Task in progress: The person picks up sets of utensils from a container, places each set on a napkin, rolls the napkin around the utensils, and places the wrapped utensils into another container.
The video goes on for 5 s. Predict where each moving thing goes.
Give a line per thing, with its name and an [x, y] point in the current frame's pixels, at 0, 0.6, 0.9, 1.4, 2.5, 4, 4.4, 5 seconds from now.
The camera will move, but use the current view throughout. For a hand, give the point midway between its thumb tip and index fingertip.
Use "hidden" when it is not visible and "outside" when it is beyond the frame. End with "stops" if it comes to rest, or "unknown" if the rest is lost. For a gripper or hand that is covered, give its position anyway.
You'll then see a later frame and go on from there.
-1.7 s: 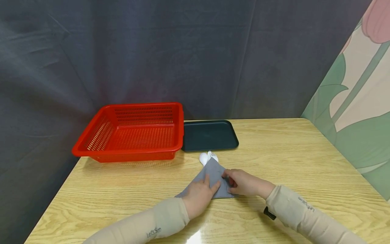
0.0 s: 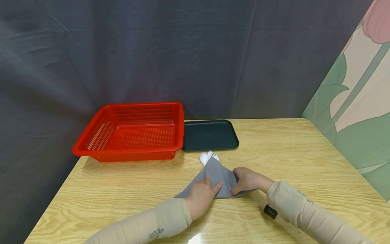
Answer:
left hand: [221, 189] [221, 189] [221, 189] [221, 189] [216, 186] [205, 192] stops
right hand: [236, 188] [234, 190] [232, 187] [229, 181] [222, 180] [219, 187] stops

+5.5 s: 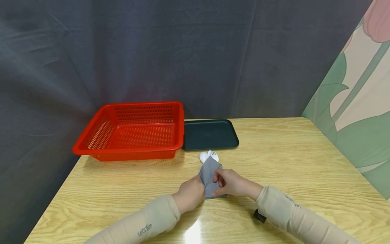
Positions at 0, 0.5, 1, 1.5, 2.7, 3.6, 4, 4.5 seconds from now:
left hand: [206, 192] [205, 191] [206, 190] [213, 188] [210, 187] [209, 187] [208, 185] [207, 188]
right hand: [219, 189] [220, 184] [220, 182] [221, 182] [222, 177] [220, 180] [217, 182] [215, 183]

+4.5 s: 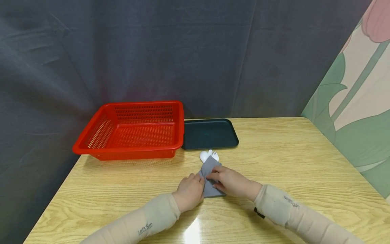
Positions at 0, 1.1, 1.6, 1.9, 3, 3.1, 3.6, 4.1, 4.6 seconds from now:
left hand: [206, 187] [207, 188] [205, 190] [205, 190] [200, 187] [199, 189] [192, 186] [194, 184] [198, 182]
right hand: [215, 183] [212, 178] [214, 187] [211, 191] [209, 186] [209, 186] [209, 186] [210, 185] [212, 187]

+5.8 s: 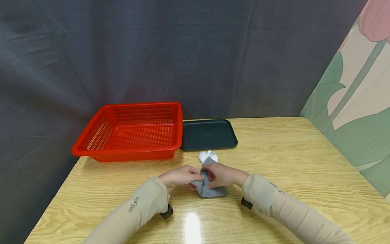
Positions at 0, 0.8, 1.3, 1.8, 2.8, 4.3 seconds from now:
gray cloth napkin: [208, 182] [211, 183] [211, 183] [212, 183] [214, 180] [216, 178]
left hand: [204, 181] [215, 183] [215, 181] [217, 182] [215, 188] [218, 187]
right hand: [209, 179] [213, 180] [213, 179] [214, 181] [216, 183] [230, 189]

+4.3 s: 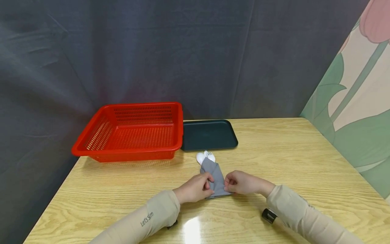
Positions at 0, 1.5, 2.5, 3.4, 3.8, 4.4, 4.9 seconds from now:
gray cloth napkin: [216, 178] [216, 178] [216, 178] [216, 179] [215, 179] [215, 178] [214, 167]
white plastic utensil set: [205, 158] [206, 158] [206, 158] [206, 157] [207, 155] [209, 153] [211, 139]
left hand: [218, 188] [222, 193] [222, 194] [214, 188] [214, 189] [213, 189] [219, 181]
right hand: [230, 190] [232, 189] [229, 186] [227, 188] [227, 188] [223, 184] [222, 174]

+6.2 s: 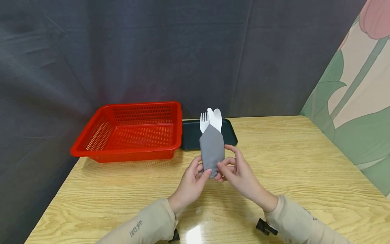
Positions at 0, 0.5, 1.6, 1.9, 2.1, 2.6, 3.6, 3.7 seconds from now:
gray cloth napkin: [213, 151] [216, 156] [217, 158] [217, 159] [218, 158] [217, 159] [204, 144] [200, 139]
white plastic utensil set: [211, 121] [217, 122] [218, 127] [217, 128] [218, 128] [216, 130] [201, 112] [196, 107]
left hand: [215, 163] [217, 165] [215, 170] [214, 171] [215, 170] [213, 171] [202, 156] [198, 152]
right hand: [225, 156] [225, 160] [223, 162] [221, 166] [222, 166] [221, 167] [231, 163] [233, 164]

